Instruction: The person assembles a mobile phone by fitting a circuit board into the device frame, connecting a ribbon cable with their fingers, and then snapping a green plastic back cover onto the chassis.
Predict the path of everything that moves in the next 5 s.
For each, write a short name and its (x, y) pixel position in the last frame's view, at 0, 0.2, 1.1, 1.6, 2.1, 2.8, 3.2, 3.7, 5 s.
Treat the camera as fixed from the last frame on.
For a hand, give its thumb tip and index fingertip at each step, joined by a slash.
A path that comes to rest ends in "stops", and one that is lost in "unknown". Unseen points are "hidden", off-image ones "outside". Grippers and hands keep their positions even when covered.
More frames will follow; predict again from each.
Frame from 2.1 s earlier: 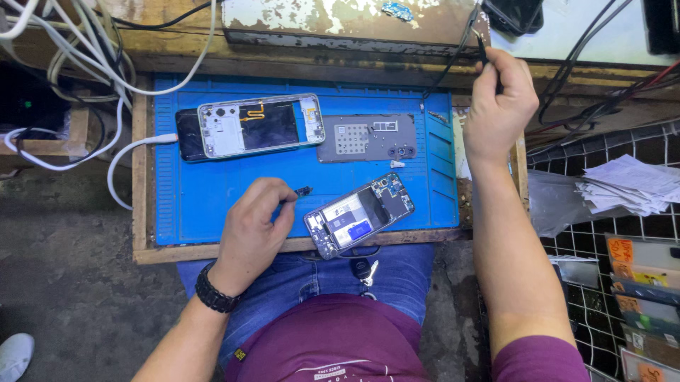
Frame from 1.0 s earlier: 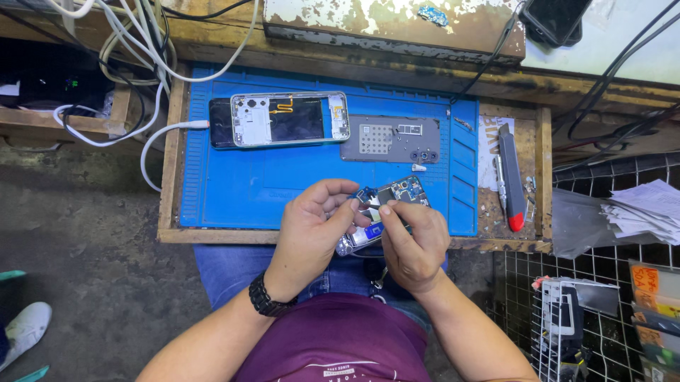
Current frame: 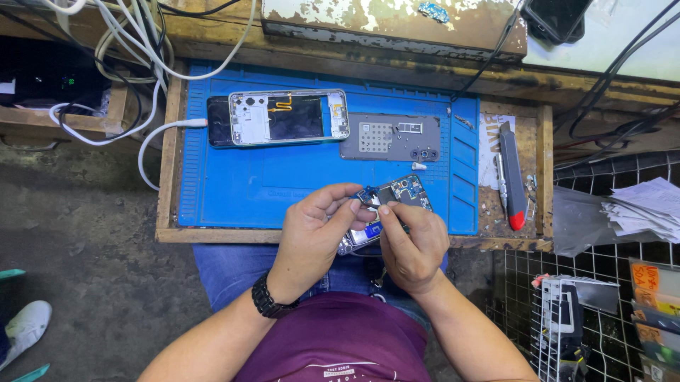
black tweezers: (374, 207) (373, 206) (373, 206) (375, 206) (375, 206) (376, 207) (378, 209) (379, 211) (386, 215)
right hand: (385, 219)/(381, 206) (385, 219)/(381, 207) (383, 220)/(381, 206) (383, 219)/(382, 206) (381, 221)/(382, 207) (383, 222)/(383, 209) (386, 223)/(386, 210) (386, 224)/(387, 210) (394, 228)/(395, 214)

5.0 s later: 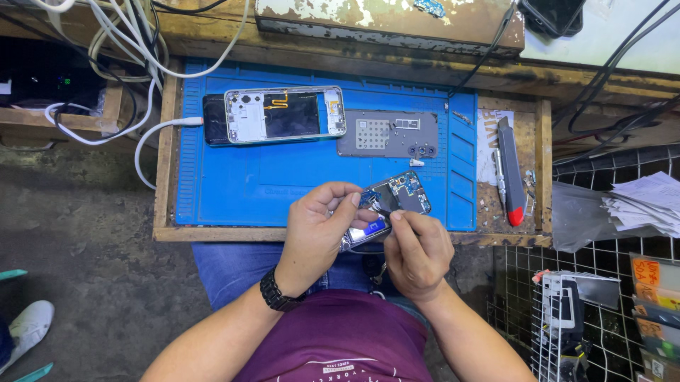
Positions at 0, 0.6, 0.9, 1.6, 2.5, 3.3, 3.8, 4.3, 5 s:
small blue circuit board: (370, 199) (365, 200) (367, 202) (372, 213) (372, 217) (374, 218) (369, 214) (374, 218) (376, 222)
black tweezers: (385, 212) (388, 200) (383, 204) (383, 223) (384, 224) (384, 225) (399, 224) (384, 240) (383, 253)
left hand: (356, 198)/(363, 191) (357, 204)/(363, 180) (363, 206)/(370, 188) (359, 209)/(374, 197) (364, 210)/(376, 202) (367, 211)/(377, 207) (362, 206)/(371, 202) (366, 211)/(377, 204) (366, 230)/(380, 206)
right hand: (393, 225)/(393, 211) (401, 214)/(397, 201) (396, 217)/(393, 204) (400, 230)/(391, 217) (401, 227)/(391, 217) (401, 230)/(391, 219) (411, 232)/(411, 212) (382, 235)/(382, 211) (386, 240)/(381, 216)

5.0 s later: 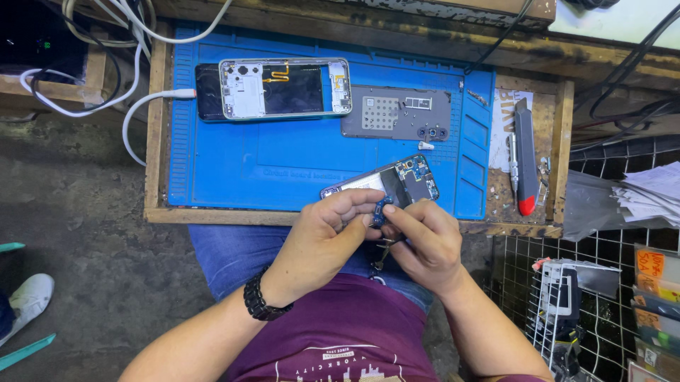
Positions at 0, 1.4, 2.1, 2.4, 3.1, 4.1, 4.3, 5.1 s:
small blue circuit board: (380, 211) (380, 211) (385, 213) (383, 214) (385, 207) (432, 210) (426, 211) (435, 205)
black tweezers: (387, 244) (387, 247) (417, 206) (413, 206) (406, 199) (464, 209) (457, 212) (468, 202)
open phone chassis with battery: (381, 190) (381, 190) (381, 190) (381, 190) (381, 190) (380, 203) (352, 207) (365, 212)
left hand: (369, 219)/(385, 194) (369, 220)/(381, 196) (375, 218)/(386, 198) (374, 216)/(385, 200) (379, 206)/(381, 195) (357, 244)/(352, 195) (333, 250)/(320, 207) (356, 272)/(357, 240)
right hand: (390, 230)/(387, 206) (392, 241)/(383, 217) (398, 212)/(398, 191) (391, 211)/(393, 200) (392, 208)/(390, 197) (445, 214)/(450, 204) (439, 216)/(443, 207) (448, 207)/(452, 198)

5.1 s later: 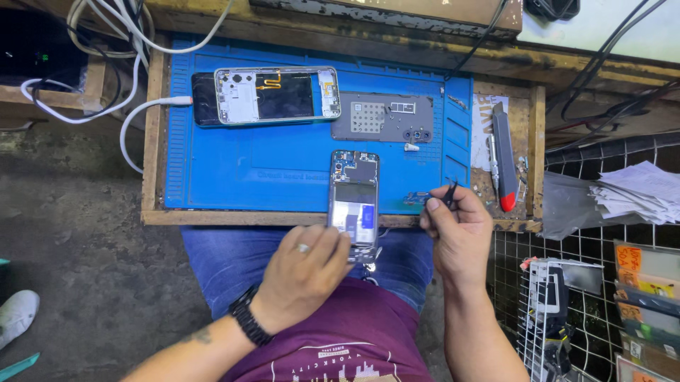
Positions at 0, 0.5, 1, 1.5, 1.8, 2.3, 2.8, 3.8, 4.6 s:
small blue circuit board: (419, 197) (440, 188) (457, 191) (430, 190) (396, 176) (381, 170) stops
black tweezers: (449, 195) (469, 185) (487, 192) (456, 184) (410, 165) (410, 161) (398, 181) (396, 182) (397, 190)
open phone chassis with battery: (354, 206) (362, 205) (360, 192) (329, 173) stops
left hand: (347, 265)/(347, 234) (356, 242)/(378, 228) (366, 244)/(388, 186) (359, 207)/(358, 147) (363, 207)/(358, 144) (357, 203)/(355, 147) (352, 205)/(356, 151) (351, 202)/(366, 148) (355, 202)/(367, 148)
right hand: (431, 200)/(435, 192) (455, 186)/(455, 179) (471, 190)/(473, 185) (442, 187)/(443, 177) (400, 171)/(396, 163) (398, 164)/(403, 159) (384, 180)/(390, 163) stops

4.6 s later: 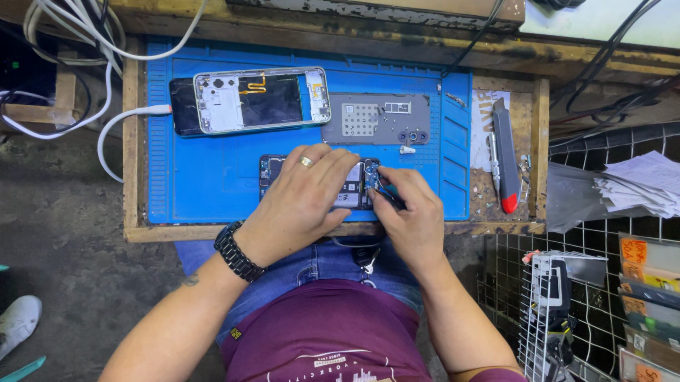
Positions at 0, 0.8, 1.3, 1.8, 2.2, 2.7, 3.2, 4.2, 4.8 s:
black tweezers: (390, 197) (393, 204) (389, 199) (382, 204) (385, 200) (383, 204) (375, 200) (378, 194) (388, 190)
right hand: (374, 192)/(381, 167) (377, 198)/(386, 170) (377, 196)/(383, 172) (370, 196)/(381, 183) (368, 193)/(384, 180) (371, 197)/(383, 185) (368, 196)/(377, 184) (372, 193)/(380, 175) (389, 189)/(392, 178)

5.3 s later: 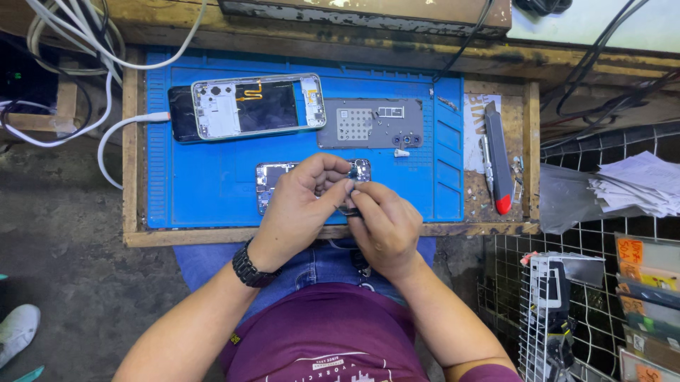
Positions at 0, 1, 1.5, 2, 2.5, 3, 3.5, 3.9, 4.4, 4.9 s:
small blue circuit board: (352, 176) (323, 168) (328, 168) (338, 171) (342, 172) (343, 173) (339, 181) (339, 184) (337, 192) (335, 192)
black tweezers: (354, 210) (437, 188) stops
tiny dark phone part: (375, 115) (375, 110) (369, 138) (352, 168) (350, 168) (347, 169) hidden hidden hidden hidden
left hand: (350, 182)/(353, 171) (324, 179)/(323, 159) (328, 178)/(330, 159) (333, 180)/(336, 160) (335, 183)/(337, 160) (335, 181)/(340, 162) (338, 186)/(342, 166) (333, 187)/(337, 171) (332, 187)/(334, 186) (330, 177)/(337, 179)
right hand: (349, 203)/(354, 191) (378, 113)/(379, 109) (376, 141)/(372, 137) (362, 173)/(359, 162) (360, 173)/(357, 163) (354, 176)/(352, 166) (344, 177)/(345, 156) (342, 183)/(342, 164) (344, 187)/(346, 164) (348, 215)/(352, 178)

